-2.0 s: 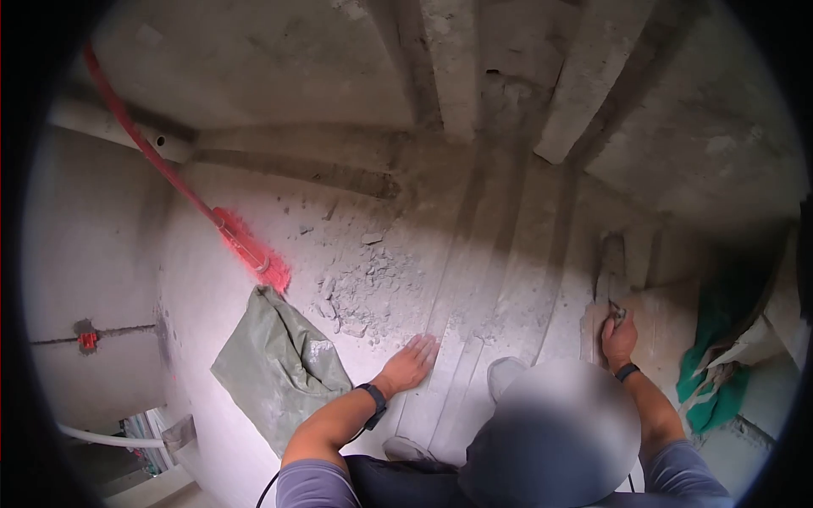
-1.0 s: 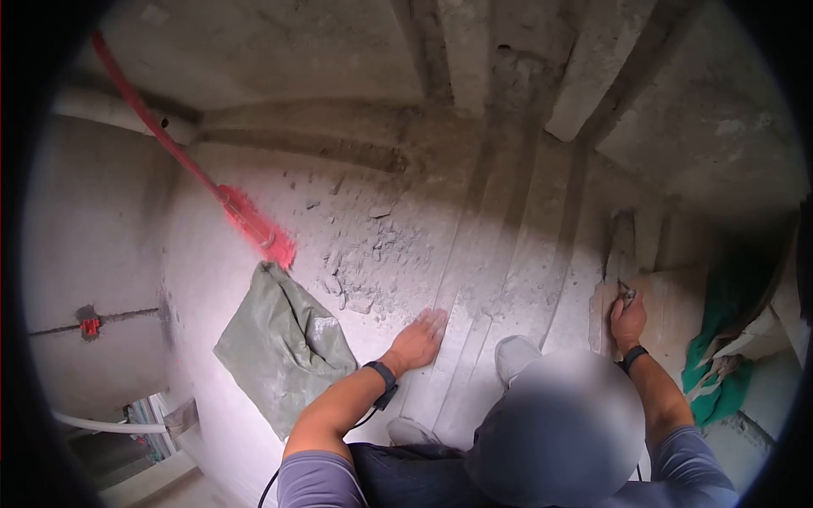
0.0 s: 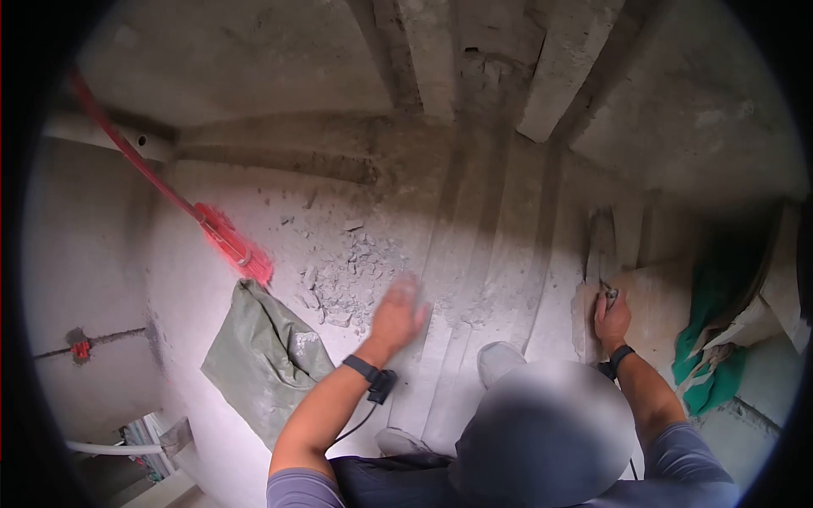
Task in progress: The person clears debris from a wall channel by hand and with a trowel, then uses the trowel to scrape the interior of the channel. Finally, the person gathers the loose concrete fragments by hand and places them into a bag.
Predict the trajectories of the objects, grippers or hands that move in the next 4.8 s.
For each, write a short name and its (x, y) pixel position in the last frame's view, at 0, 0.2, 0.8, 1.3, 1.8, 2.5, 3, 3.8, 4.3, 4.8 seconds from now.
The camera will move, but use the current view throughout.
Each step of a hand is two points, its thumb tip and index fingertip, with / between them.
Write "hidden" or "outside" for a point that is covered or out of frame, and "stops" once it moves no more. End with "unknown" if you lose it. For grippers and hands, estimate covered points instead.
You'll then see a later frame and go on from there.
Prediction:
metal trowel with wooden handle: (605, 264) (604, 265) (604, 264) (508, 193) (493, 267) (560, 348) (507, 343) (468, 339) (509, 281) (529, 261)
left hand: (422, 307)/(409, 277) (462, 328)/(439, 286) (470, 305)/(446, 271) (464, 331)/(430, 299) (452, 329)/(421, 294) (456, 327)/(441, 285) (463, 338)/(441, 300) (452, 329)/(421, 295) (438, 316)/(413, 287) (473, 341)/(457, 304)
right hand: (602, 295)/(613, 292) (603, 293)/(612, 293) (603, 295)/(612, 294) (527, 223)/(534, 206) (525, 293)/(530, 278) (578, 381)/(590, 371) (522, 366)/(537, 361) (478, 363)/(491, 354) (523, 321)/(531, 310) (545, 299)/(551, 287)

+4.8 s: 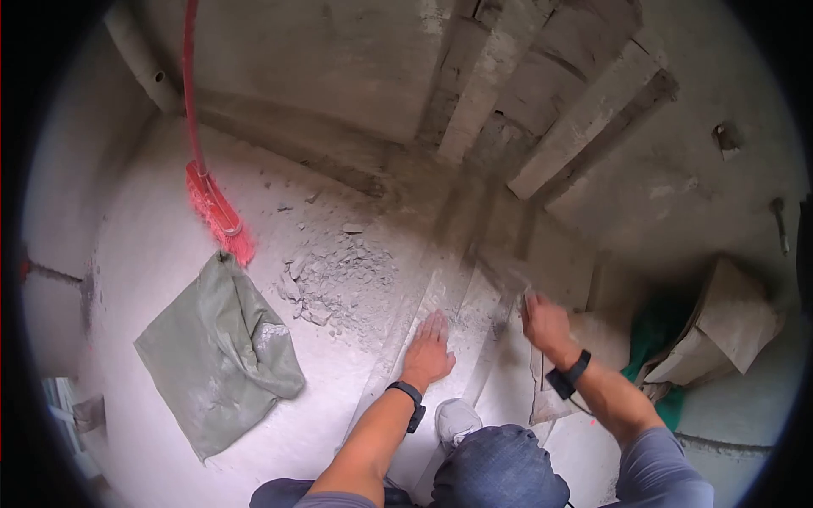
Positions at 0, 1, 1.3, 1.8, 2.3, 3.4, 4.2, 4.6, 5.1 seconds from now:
metal trowel with wooden handle: (513, 281) (512, 223) (498, 249) (483, 335) (496, 319) (475, 389) (482, 368) (455, 308) (512, 308)
left hand: (450, 353)/(440, 316) (465, 355)/(436, 345) (463, 341)/(433, 332) (453, 350)/(430, 333) (450, 353)/(430, 336) (443, 351)/(437, 334) (440, 357)/(437, 341) (384, 312)/(371, 297) (429, 355)/(418, 346)
right hand: (524, 312)/(529, 304) (517, 258)/(518, 253) (500, 285)/(501, 285) (504, 374)/(503, 360) (524, 354)/(526, 341) (480, 402)/(488, 398) (502, 392)/(503, 382) (488, 342)/(494, 333) (527, 342)/(534, 334)

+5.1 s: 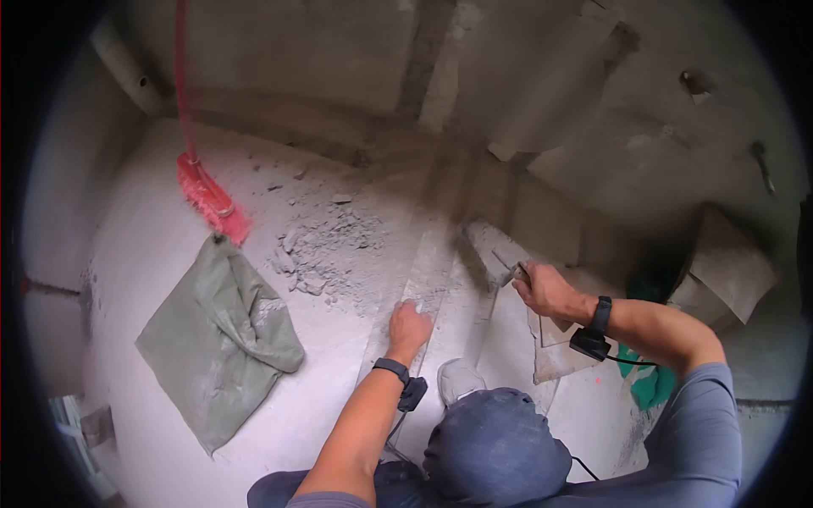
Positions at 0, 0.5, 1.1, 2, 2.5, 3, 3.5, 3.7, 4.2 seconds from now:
metal trowel with wooden handle: (502, 258) (559, 301) stops
left hand: (424, 314)/(413, 306) (425, 314)/(417, 306) (425, 318)/(420, 308) (423, 316)/(420, 309) (411, 313)/(409, 306) stops
right hand: (519, 287)/(526, 279) (562, 321)/(566, 317) (506, 279)/(513, 260) (485, 305)/(487, 292) (467, 288)/(465, 285) (478, 297)/(474, 287) (490, 275)/(492, 261) (481, 318)/(483, 300) (477, 338)/(478, 335)

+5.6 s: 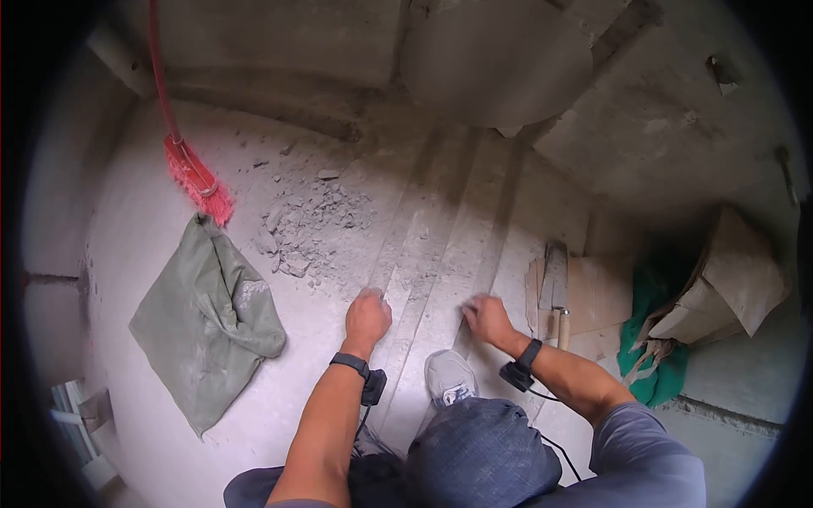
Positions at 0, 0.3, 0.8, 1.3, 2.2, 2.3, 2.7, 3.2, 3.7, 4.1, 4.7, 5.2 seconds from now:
left hand: (383, 303)/(380, 298) (387, 301)/(383, 294) (463, 327)/(466, 316) (472, 338)/(467, 340) (320, 228)/(319, 193) (303, 235)/(305, 199) (327, 284)/(326, 274) (318, 298)/(314, 287) (312, 323)/(306, 311) (314, 329)/(308, 315) (347, 331)/(341, 316) (406, 330)/(396, 332)
right hand: (463, 311)/(466, 309) (455, 276)/(458, 259) (491, 339)/(487, 328) (500, 322)/(500, 319) (444, 258)/(450, 240) (453, 289)/(461, 267) (462, 350)/(460, 340) (431, 292)/(432, 280) (401, 288)/(420, 262) (414, 273)/(426, 250) (417, 273)/(428, 250) (436, 255)/(438, 235)

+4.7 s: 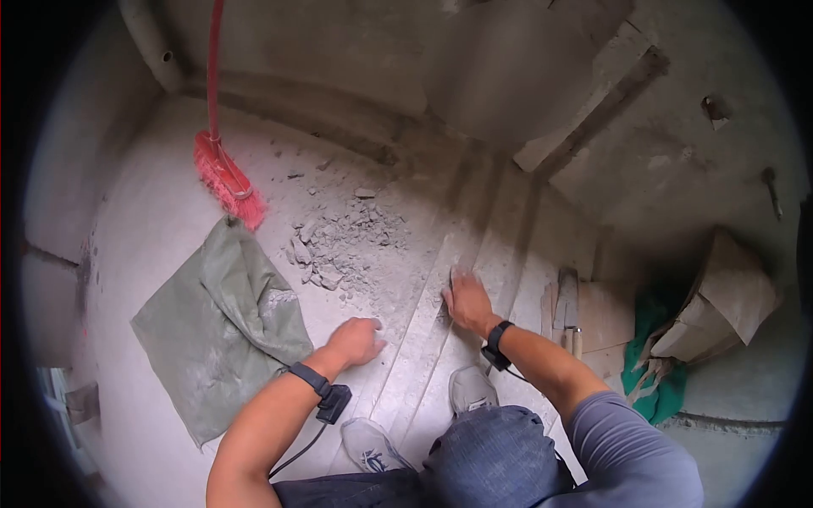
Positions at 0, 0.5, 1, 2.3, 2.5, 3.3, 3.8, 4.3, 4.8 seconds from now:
left hand: (381, 342)/(374, 328) (437, 344)/(425, 347) (448, 320)/(446, 327) (409, 292)/(420, 299) (352, 273)/(366, 271) (435, 326)/(438, 335) (389, 287)/(399, 283) (439, 343)/(434, 339) (441, 349)/(435, 342)
right hand: (448, 291)/(457, 271) (465, 275)/(467, 257) (455, 285)/(461, 271) (419, 300)/(422, 296) (396, 261)/(396, 252) (443, 346)/(442, 335) (436, 287)/(432, 279) (468, 334)/(466, 305) (451, 313)/(440, 298)

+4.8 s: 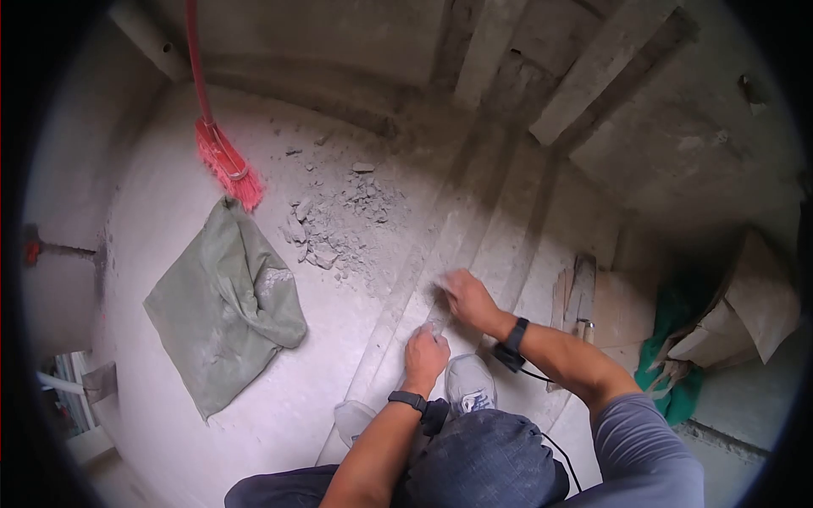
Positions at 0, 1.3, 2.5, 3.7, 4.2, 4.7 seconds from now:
left hand: (437, 336)/(432, 328) (415, 324)/(424, 330) (414, 392)/(402, 401) (421, 357)/(417, 354) (394, 318)/(392, 312) (418, 359)/(421, 363)
right hand: (448, 299)/(437, 282) (455, 297)/(454, 284) (453, 323)/(446, 301) (427, 353)/(425, 347) (404, 316)/(397, 310) (437, 331)/(438, 317)

